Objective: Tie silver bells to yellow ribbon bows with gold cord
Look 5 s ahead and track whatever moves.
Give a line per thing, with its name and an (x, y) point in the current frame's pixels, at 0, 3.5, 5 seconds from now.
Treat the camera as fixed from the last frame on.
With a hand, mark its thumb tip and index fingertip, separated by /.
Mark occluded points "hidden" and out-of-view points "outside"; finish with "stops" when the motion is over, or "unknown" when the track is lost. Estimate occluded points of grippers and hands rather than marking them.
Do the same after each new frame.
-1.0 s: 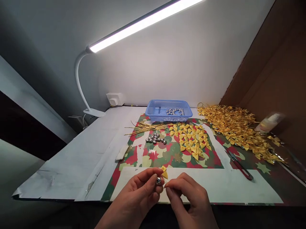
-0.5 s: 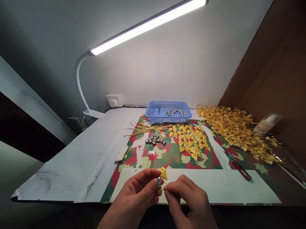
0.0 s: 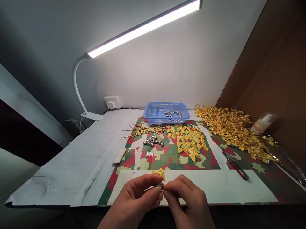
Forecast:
yellow ribbon bow: (160, 174) (157, 181) (157, 181)
small silver bell: (159, 186) (164, 198) (164, 196)
left hand: (162, 184)/(162, 178) (160, 181)/(157, 175) (159, 181)/(153, 186)

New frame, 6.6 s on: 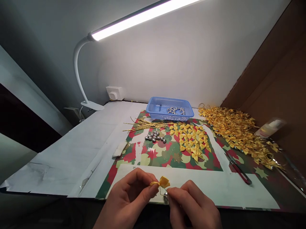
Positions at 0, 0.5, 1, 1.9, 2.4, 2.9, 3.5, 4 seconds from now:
yellow ribbon bow: (161, 183) (160, 184) (161, 184) (163, 187) (164, 185) (165, 184) (172, 196) (168, 181)
sewing needle with thread: hidden hidden (166, 189) hidden hidden hidden hidden (176, 142)
left hand: (162, 181)/(155, 189) (158, 185)/(156, 188) (158, 186)/(158, 186) (159, 189)/(158, 192) unknown

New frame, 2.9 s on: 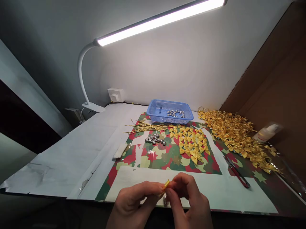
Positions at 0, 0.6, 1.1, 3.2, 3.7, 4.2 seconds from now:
yellow ribbon bow: (165, 186) (172, 198) (168, 184) (163, 203) (165, 199) (164, 195)
small silver bell: (165, 200) (164, 199) (163, 199) (165, 210) (166, 208) (167, 206)
sewing needle with thread: hidden hidden (177, 145) (174, 186) (176, 187) (178, 185)
left hand: (163, 189)/(168, 194) (166, 191)/(172, 207) (167, 182)/(170, 184) unknown
right hand: (170, 187)/(171, 184) (161, 186)/(167, 192) (178, 142)/(179, 149) (170, 197)/(174, 213) (172, 194)/(179, 214) (172, 195)/(174, 212)

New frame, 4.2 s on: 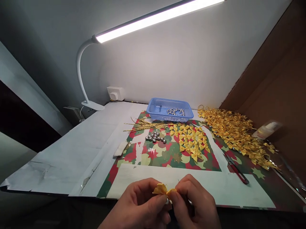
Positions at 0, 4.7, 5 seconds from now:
sewing needle with thread: (178, 181) (170, 186) (172, 182)
right hand: (173, 191)/(175, 207) (166, 194)/(172, 207) (168, 195)/(173, 206)

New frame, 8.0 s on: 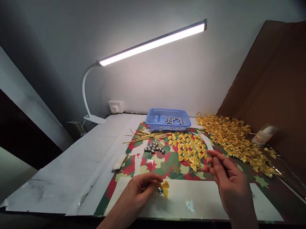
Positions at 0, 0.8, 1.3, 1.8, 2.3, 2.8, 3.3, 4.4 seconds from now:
yellow ribbon bow: (164, 188) (165, 190) (164, 195) (165, 194) (167, 187) (167, 188) (165, 189) (166, 185)
small silver bell: (160, 190) (166, 195) (165, 200) (167, 198) (166, 190) (167, 190) (165, 193) (164, 188)
sewing needle with thread: (207, 156) (193, 166) (184, 172) (172, 174) hidden hidden hidden (179, 167)
left hand: (162, 183)/(165, 183) (163, 194)/(164, 179) (142, 151)/(145, 152) (159, 189)/(162, 194) (168, 183)/(167, 191) (164, 181)/(162, 192) (143, 156)/(144, 157) (161, 139)/(162, 134)
right hand: (211, 157)/(205, 153) (169, 185)/(168, 199) (188, 166)/(182, 158) (173, 189)/(168, 191) (172, 182)/(173, 194) (170, 182)/(169, 195) (172, 185)/(169, 192) (188, 171)/(176, 166)

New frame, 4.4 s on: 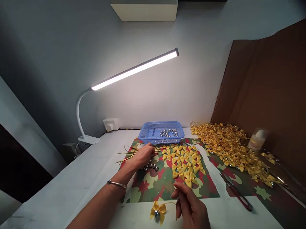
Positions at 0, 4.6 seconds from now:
left hand: (157, 154)/(158, 149) outside
right hand: (182, 191)/(171, 186) (156, 225)/outside

